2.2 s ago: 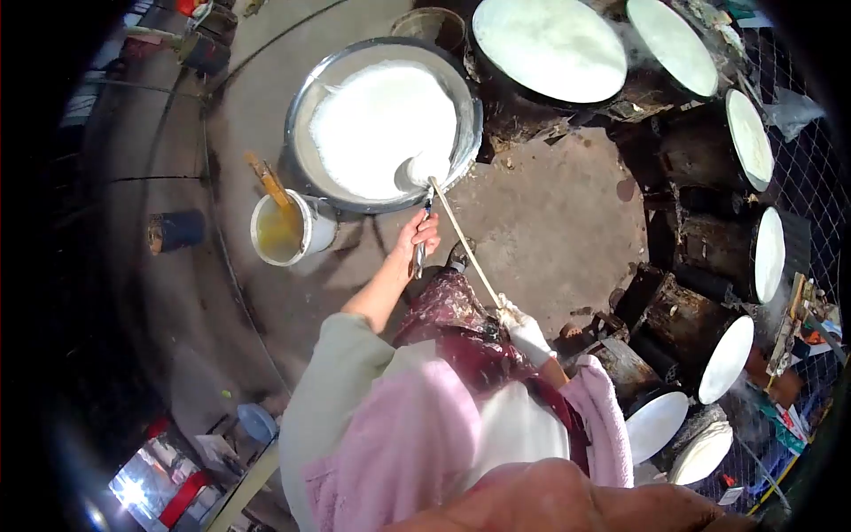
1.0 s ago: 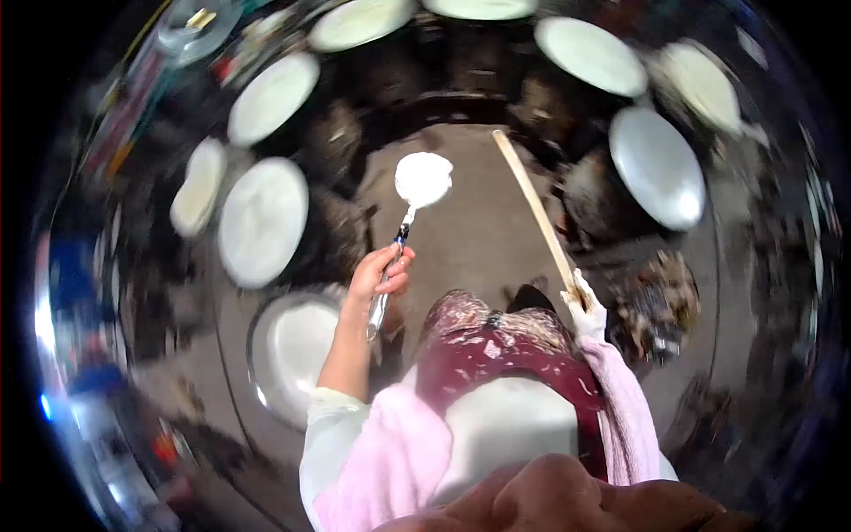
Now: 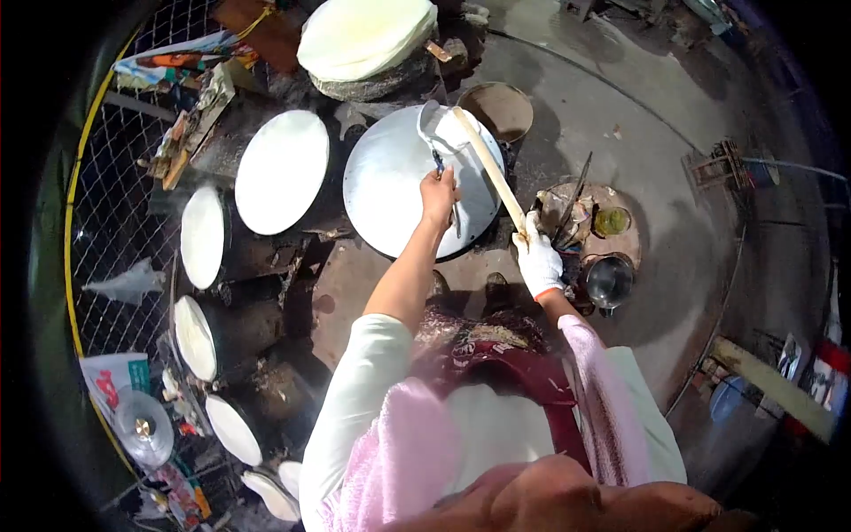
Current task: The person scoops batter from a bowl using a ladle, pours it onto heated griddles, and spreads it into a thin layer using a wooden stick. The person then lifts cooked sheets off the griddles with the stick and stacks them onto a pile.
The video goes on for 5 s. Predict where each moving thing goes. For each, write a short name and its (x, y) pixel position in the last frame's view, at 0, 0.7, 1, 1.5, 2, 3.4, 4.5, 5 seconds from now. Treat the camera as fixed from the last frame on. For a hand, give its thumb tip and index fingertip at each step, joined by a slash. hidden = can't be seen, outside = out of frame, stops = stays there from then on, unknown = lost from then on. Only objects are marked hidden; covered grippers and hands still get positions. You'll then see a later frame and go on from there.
metal ladle: (436, 154) (320, 204) (296, 221) (284, 254) (291, 287) (343, 232) (280, 338) (291, 336)
long flat wooden stick: (495, 173) (423, 161) (421, 162) (413, 166) (416, 134) (400, 185) (418, 232) (420, 225)
left hand: (450, 166)/(453, 177) (328, 244)/(327, 245) (312, 264)/(313, 268) (308, 283)/(312, 285) (317, 308)/(321, 312) (345, 269)/(338, 270) (302, 362)/(305, 364) (316, 360)/(320, 360)
right hand: (517, 238)/(531, 217) (449, 220)/(457, 207) (446, 224)/(452, 217) (475, 196)/(472, 183) (473, 158)/(470, 148) (465, 182)/(453, 173) (416, 250)/(416, 263) (432, 255)/(446, 259)

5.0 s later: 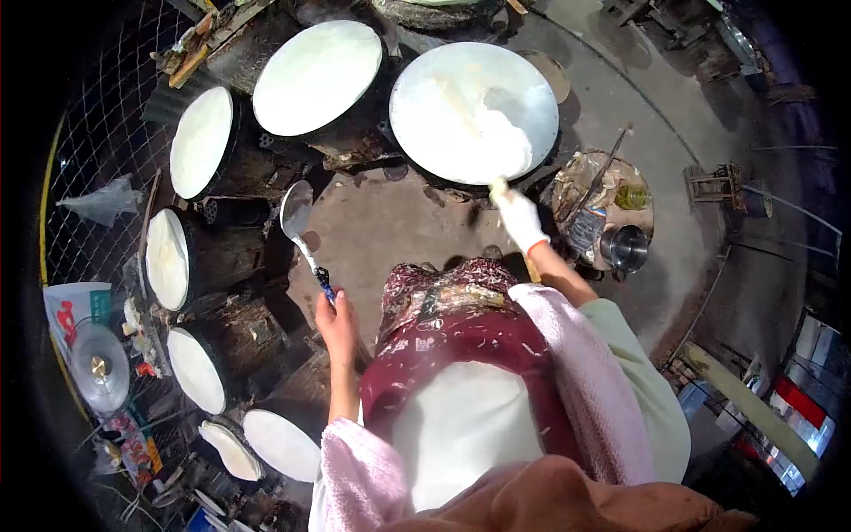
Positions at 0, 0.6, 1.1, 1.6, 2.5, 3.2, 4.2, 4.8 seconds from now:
metal ladle: (310, 257) (366, 258) (388, 249) (401, 231) (477, 76) (483, 137) (202, 327) (180, 378)
long flat wooden stick: (485, 160) (520, 139) (523, 99) (562, 95) (543, 141) (498, 153) (277, 186) (163, 209)
left hand: (338, 291)/(342, 291) (404, 296)/(405, 296) (423, 285)/(424, 286) (433, 271)/(433, 271) (482, 100)/(482, 105) (493, 146)/(497, 149) (215, 349)/(219, 345) (193, 395)/(189, 382)
right hand: (495, 192)/(502, 202) (557, 185)/(565, 189) (571, 144)/(574, 129) (581, 157)/(582, 146) (579, 202)/(577, 193) (525, 213)/(518, 211) (332, 220)/(332, 200) (168, 224)/(178, 220)

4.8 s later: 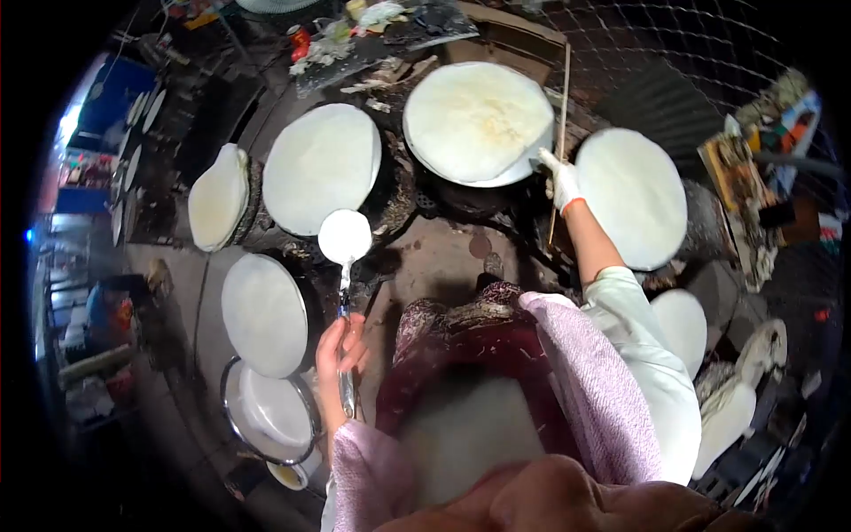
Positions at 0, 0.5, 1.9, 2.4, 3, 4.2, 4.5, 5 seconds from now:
metal ladle: (346, 277) (342, 221) (490, 311) (370, 369) (290, 379) (294, 429) (238, 451) (247, 427)
long flat wooden stick: (561, 140) (551, 66) (724, 392) (725, 377) (361, 350) (351, 407) (359, 360) (383, 347)
thin round cooked sheet: (477, 121) (477, 115) (728, 418) (721, 423) stops
left hand: (336, 320)/(356, 318) (331, 271)/(351, 264) (443, 331)/(479, 345) (356, 400)/(374, 400) (301, 398)/(302, 397) (297, 435)/(298, 435) (247, 459)/(250, 453) (256, 438)/(266, 439)
right hand: (542, 150)/(544, 162) (533, 97)/(545, 96) (713, 428)/(722, 421) (693, 422)/(703, 421) (410, 384)/(402, 365) (402, 417)/(398, 406) (414, 398)/(409, 380) (427, 407)/(432, 389)

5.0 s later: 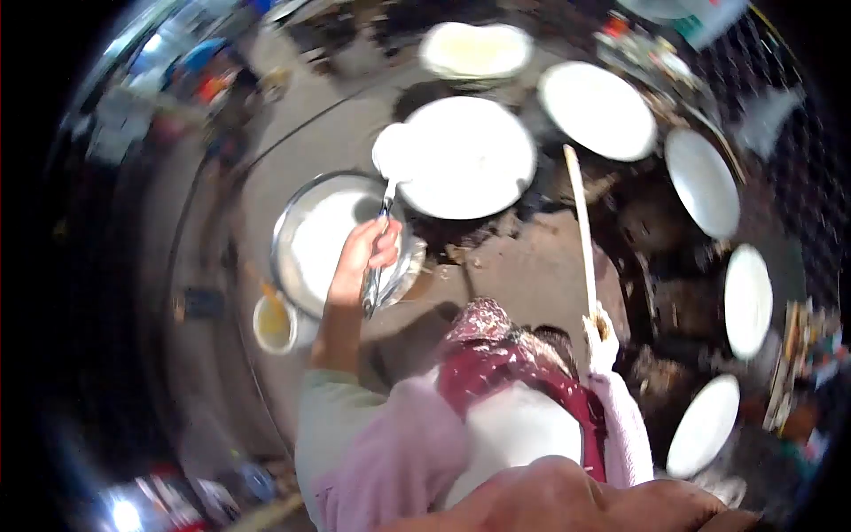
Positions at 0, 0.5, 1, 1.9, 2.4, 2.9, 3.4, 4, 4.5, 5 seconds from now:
metal ladle: (390, 193) (684, 208) (714, 164) (643, 105) (632, 111) (640, 121) (640, 125) (624, 128) (645, 136) (650, 125)
long flat wooden stick: (586, 239) (688, 291) (717, 200) (706, 182) (700, 157) (689, 153) (693, 155) (687, 152) (683, 163) (675, 157)
left hand: (383, 217)/(397, 227) (662, 212)/(667, 232) (713, 168)/(712, 176) (640, 124)/(636, 124) (636, 133)/(633, 136) (648, 142)/(644, 145) (647, 146)/(644, 149) (629, 142)/(621, 141) (636, 152)/(633, 148) (645, 141)/(641, 136)
right hand: (585, 321)/(597, 306) (658, 348)/(666, 342) (705, 234)/(717, 237) (702, 213)/(703, 217) (709, 191)/(702, 194) (709, 194)/(703, 196) (721, 192)/(715, 187) (716, 184)/(708, 184) (714, 198)/(706, 199) (675, 178)/(666, 178)

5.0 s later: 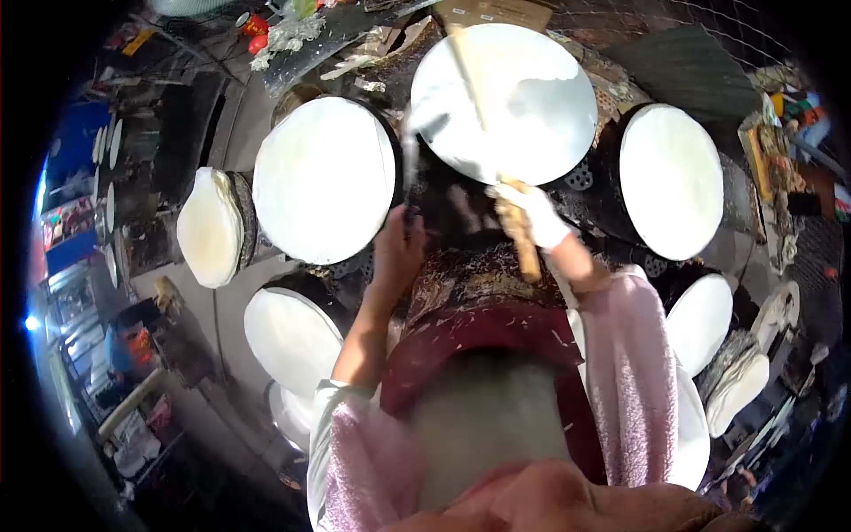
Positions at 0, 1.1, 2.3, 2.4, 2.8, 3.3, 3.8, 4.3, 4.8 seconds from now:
metal ladle: (410, 170) (378, 243) (406, 253) (409, 251) (446, 216) (468, 152) (513, 104) (481, 140) (437, 113)
long flat wooden stick: (489, 144) (496, 155) (570, 63) (537, 64) (577, 134) (581, 112) (549, 154) (557, 169) (562, 140)
left hand: (417, 220)/(410, 208) (408, 285)/(405, 280) (444, 296)/(440, 292) (447, 294)/(443, 290) (473, 265)/(470, 262) (486, 194)/(486, 205) (514, 128)/(515, 138) (487, 151)/(491, 161) (397, 156)/(423, 157)
right hand: (506, 187)/(493, 194) (547, 212)/(555, 213) (581, 91)/(593, 82) (562, 120)/(569, 106) (604, 202)/(597, 193) (604, 181)/(600, 170) (555, 230)/(557, 218) (572, 221)/(577, 206) (553, 213)/(555, 201)

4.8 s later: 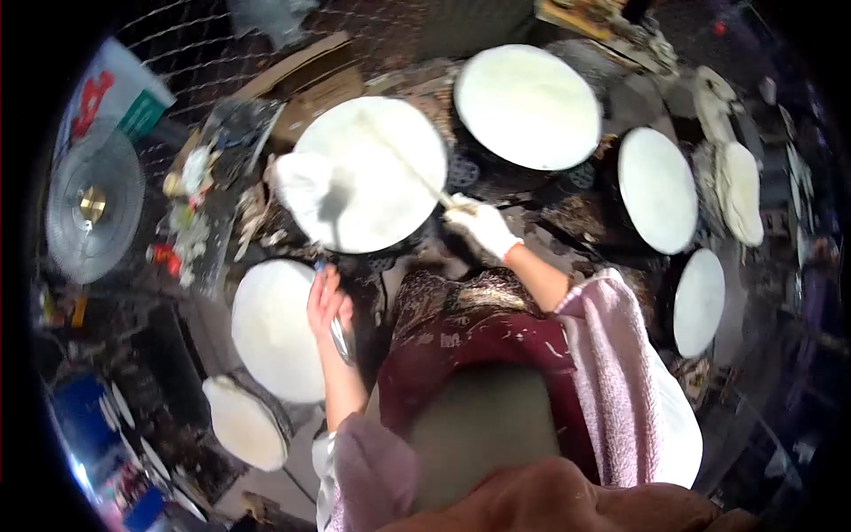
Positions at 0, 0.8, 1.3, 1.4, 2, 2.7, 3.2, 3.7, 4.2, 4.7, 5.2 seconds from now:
metal ladle: (312, 229) (412, 170) (461, 158) (463, 171) (420, 217) (525, 204) (574, 314) (498, 463) (437, 490) (442, 473) (487, 505)
long flat wooden stick: (410, 166) (630, 173) (604, 107) (582, 72) (619, 42) (799, 153) (720, 170) (667, 147) (469, 437) (473, 432) (506, 474)
thin round cooked sheet: (528, 106) (528, 106) (535, 105) (532, 106) (570, 79) (794, 212) (755, 196) (747, 231) hidden hidden hidden
left hand: (313, 278)/(327, 265) (389, 219)/(416, 207) (455, 212)/(483, 193) (462, 223)/(486, 206) (423, 274)/(447, 253) (509, 246)/(537, 237) (565, 357)/(588, 341) (513, 478)/(519, 467) (457, 495)/(456, 494) (456, 476)/(464, 477) (493, 504)/(493, 503)
right hand: (449, 221)/(447, 210) (642, 228)/(653, 216) (615, 132)/(613, 128) (604, 106)/(599, 96) (613, 75)/(614, 63) (803, 182)/(805, 166) (735, 199)/(735, 189) (682, 209)/(686, 196) (527, 436)/(513, 424) (526, 427)/(510, 414) (560, 436)/(553, 430)

